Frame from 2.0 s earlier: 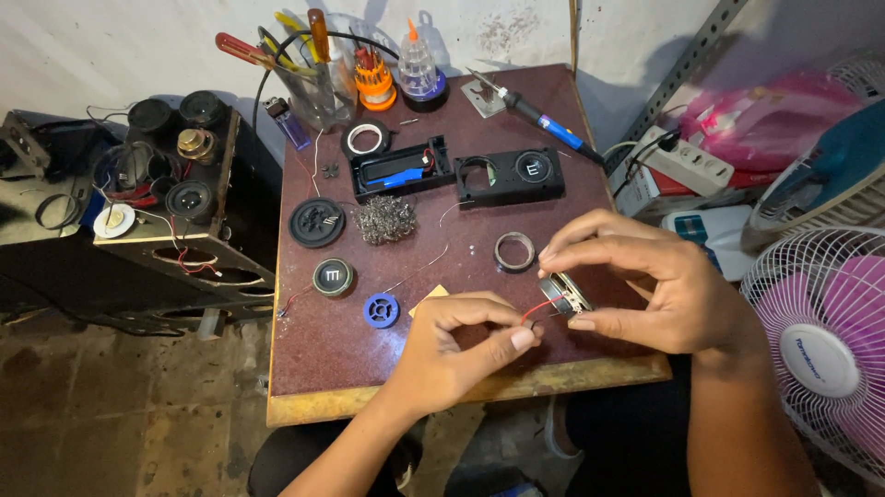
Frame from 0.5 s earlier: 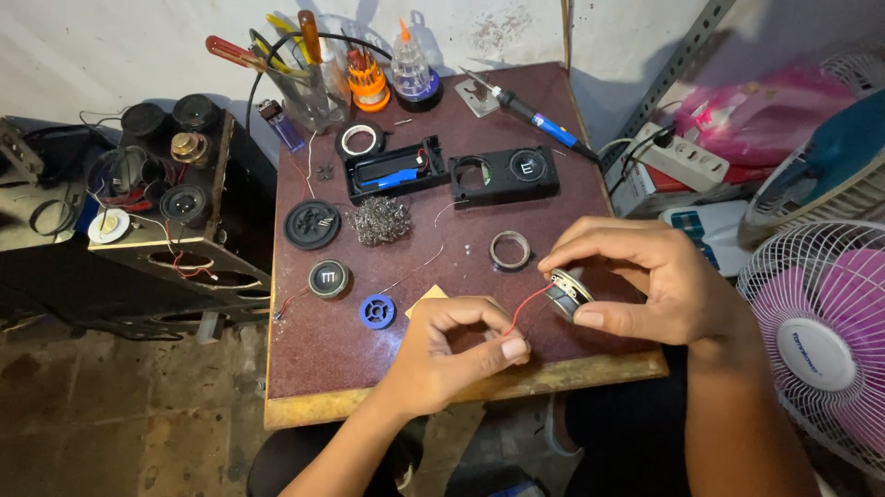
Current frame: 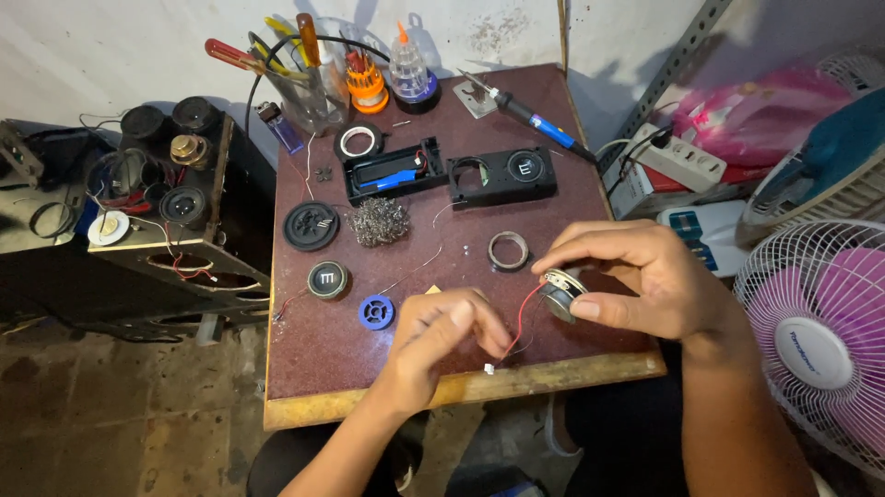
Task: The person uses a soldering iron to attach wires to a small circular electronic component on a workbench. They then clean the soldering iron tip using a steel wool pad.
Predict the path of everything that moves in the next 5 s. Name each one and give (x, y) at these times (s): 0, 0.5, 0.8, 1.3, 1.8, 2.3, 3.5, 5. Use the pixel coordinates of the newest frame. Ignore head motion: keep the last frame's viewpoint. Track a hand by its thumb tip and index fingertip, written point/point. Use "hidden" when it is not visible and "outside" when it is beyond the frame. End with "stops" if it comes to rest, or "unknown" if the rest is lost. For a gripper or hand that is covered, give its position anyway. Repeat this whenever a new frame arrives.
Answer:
small round speaker with red wire: (563, 294) (538, 300) (537, 303) (535, 302) (525, 298) (509, 291) (480, 274) (484, 275)
left hand: (472, 309)/(506, 345) (504, 353)/(518, 283) (512, 355)/(527, 289) (511, 357)/(520, 292) (525, 332)/(494, 252) (513, 310)/(487, 267) (476, 283)/(454, 256) (483, 282)/(449, 252)
right hand: (573, 306)/(536, 274) (545, 315)/(520, 282) (540, 316)/(515, 286) (541, 317)/(516, 284) (534, 322)/(508, 273) (527, 321)/(504, 265) (505, 287)/(502, 269) (508, 284)/(506, 272)

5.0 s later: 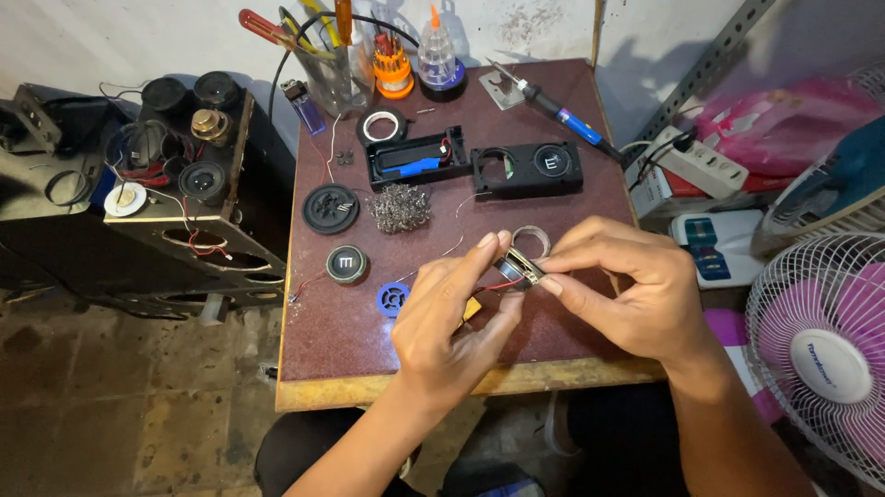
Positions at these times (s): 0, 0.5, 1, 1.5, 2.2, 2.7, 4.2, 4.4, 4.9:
small round speaker with red wire: (517, 268) (516, 265) (550, 259) (589, 228) (603, 220) (598, 222) (548, 274) (550, 280) (552, 282)
left hand: (514, 275)/(487, 242) (522, 281)/(477, 231) (545, 306)/(502, 226) (517, 278)/(498, 237) (497, 280)/(494, 263) (479, 271)/(473, 234) (508, 303)/(516, 299) (513, 313)/(519, 319) (513, 315)/(516, 323)
right hand: (541, 278)/(540, 266) (546, 276)/(540, 253) (557, 298)/(541, 229) (570, 267)/(583, 191) (574, 252)/(593, 176) (571, 261)/(595, 184) (538, 317)/(539, 236) (559, 322)/(545, 246) (562, 325)/(547, 247)

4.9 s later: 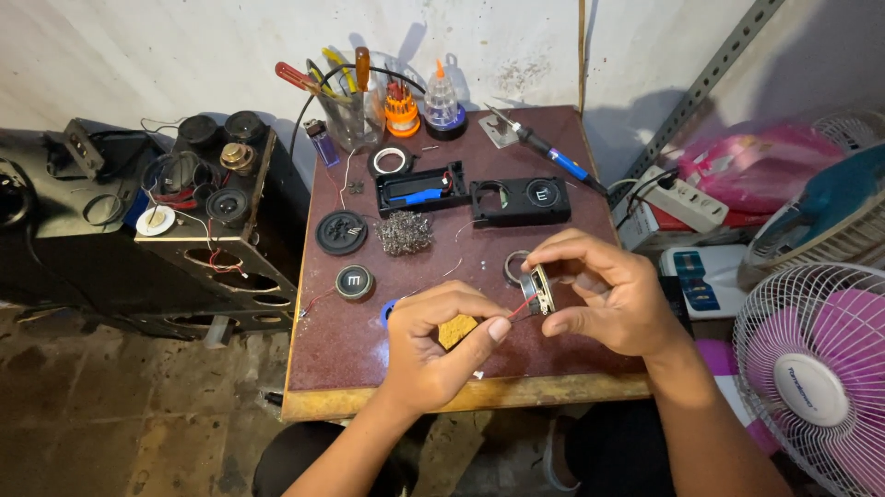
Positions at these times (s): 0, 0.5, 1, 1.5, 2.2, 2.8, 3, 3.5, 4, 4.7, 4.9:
small round speaker with red wire: (538, 291) (540, 291) (542, 309) (545, 317) (532, 292) (524, 295) (524, 296) (520, 293) (523, 277) (523, 262) (522, 260)
left hand: (503, 318)/(506, 326) (493, 303)/(504, 296) (533, 330)/(513, 301) (535, 344)/(514, 312) (518, 324)/(508, 297) (503, 311)/(498, 312) (504, 309)/(498, 309) (518, 317)/(498, 293) (506, 291)/(496, 278) (502, 281)/(509, 265) (506, 277)/(515, 269)
right hand: (547, 330)/(535, 263) (545, 329)/(544, 268) (545, 337)/(539, 289) (553, 341)/(544, 299) (541, 338)/(537, 263) (531, 340)/(527, 267) (533, 334)/(529, 261) (524, 329)/(524, 263) (522, 313)/(524, 248) (518, 286)/(516, 240) (520, 283)/(517, 239)

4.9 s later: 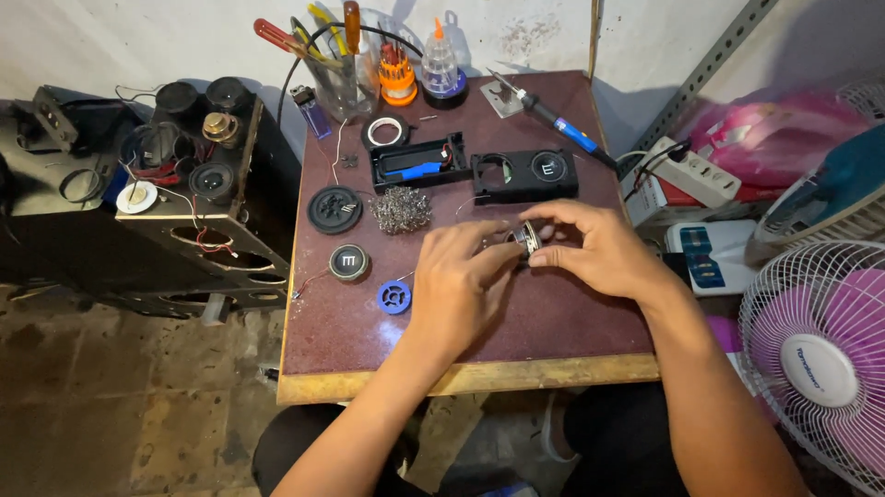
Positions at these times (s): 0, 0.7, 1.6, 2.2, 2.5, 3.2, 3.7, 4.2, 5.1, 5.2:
blue and black soldering iron: (550, 119) (550, 119) (550, 119) (544, 113) (561, 107) (606, 133) (576, 190) (584, 181) (568, 190) (575, 187)
steel wool pad: (401, 210) (401, 210) (401, 210) (401, 210) (401, 210) (422, 209) (425, 210) (432, 218) stops
left hand: (511, 260)/(520, 251) (511, 265)/(516, 251) (512, 271)/(518, 232) (457, 264)/(468, 207) (418, 227)/(410, 188) (430, 234)/(409, 196) (438, 243)/(413, 186) (407, 236)/(422, 196) (432, 234)/(431, 199) (436, 234)/(427, 198)
right hand: (525, 265)/(522, 218) (521, 268)/(520, 224) (543, 238)/(543, 197) (557, 133)/(564, 115) (571, 120)/(578, 107) (606, 143)/(610, 127) (576, 194)/(571, 171) (596, 186)/(582, 162) (570, 195)/(562, 179) (584, 188)/(576, 172)

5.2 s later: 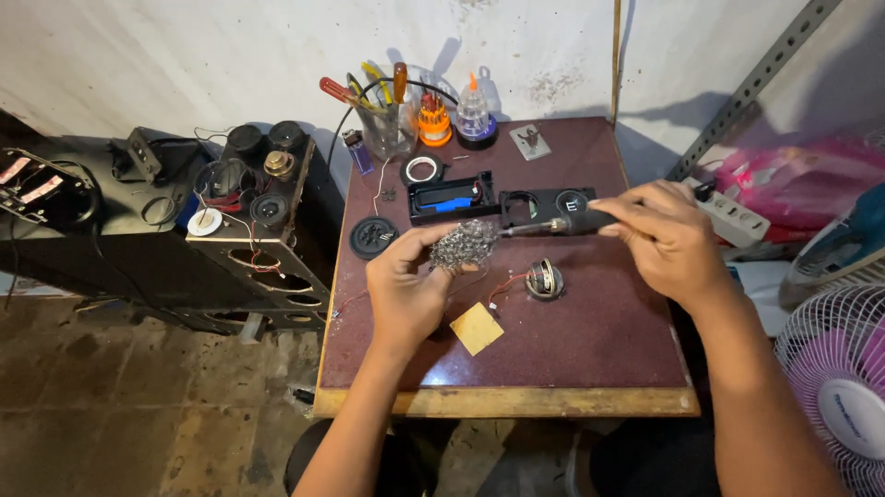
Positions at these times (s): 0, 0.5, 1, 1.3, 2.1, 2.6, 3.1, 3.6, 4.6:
blue and black soldering iron: (592, 220) (602, 214) (600, 218) (603, 218) (589, 226) (587, 220) (602, 213) (613, 210) (600, 214)
left hand: (466, 260)/(459, 227) (454, 255)/(457, 226) (433, 268)/(456, 227) (439, 254)/(447, 225) (478, 260)/(467, 232) (473, 257)/(457, 231) (460, 252)/(443, 225) (470, 257)/(455, 230) (465, 252)/(451, 230)
right hand: (604, 221)/(596, 207) (618, 220)/(602, 196) (615, 224)/(597, 202) (616, 225)/(599, 203) (597, 230)/(590, 209) (607, 213)/(592, 205) (635, 206)/(607, 195) (623, 211)/(615, 193) (635, 205)/(605, 196)

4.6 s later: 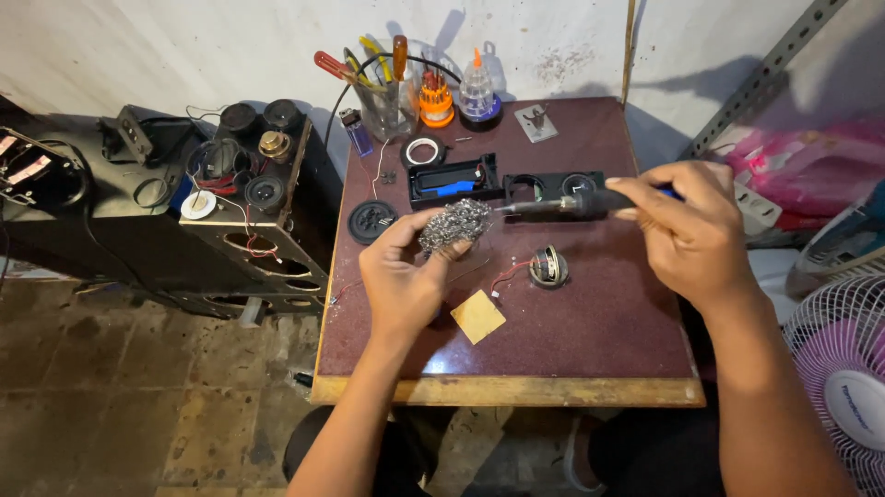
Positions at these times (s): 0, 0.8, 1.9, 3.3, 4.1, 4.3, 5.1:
blue and black soldering iron: (608, 200) (603, 202) (597, 206) (583, 209) (617, 200) (604, 208) (601, 208)
right hand: (645, 190)/(615, 181) (629, 198)/(610, 185) (639, 199)/(604, 189) (620, 203)/(594, 192) (628, 206)/(611, 183) (615, 212)/(604, 188) (618, 212)/(601, 199)

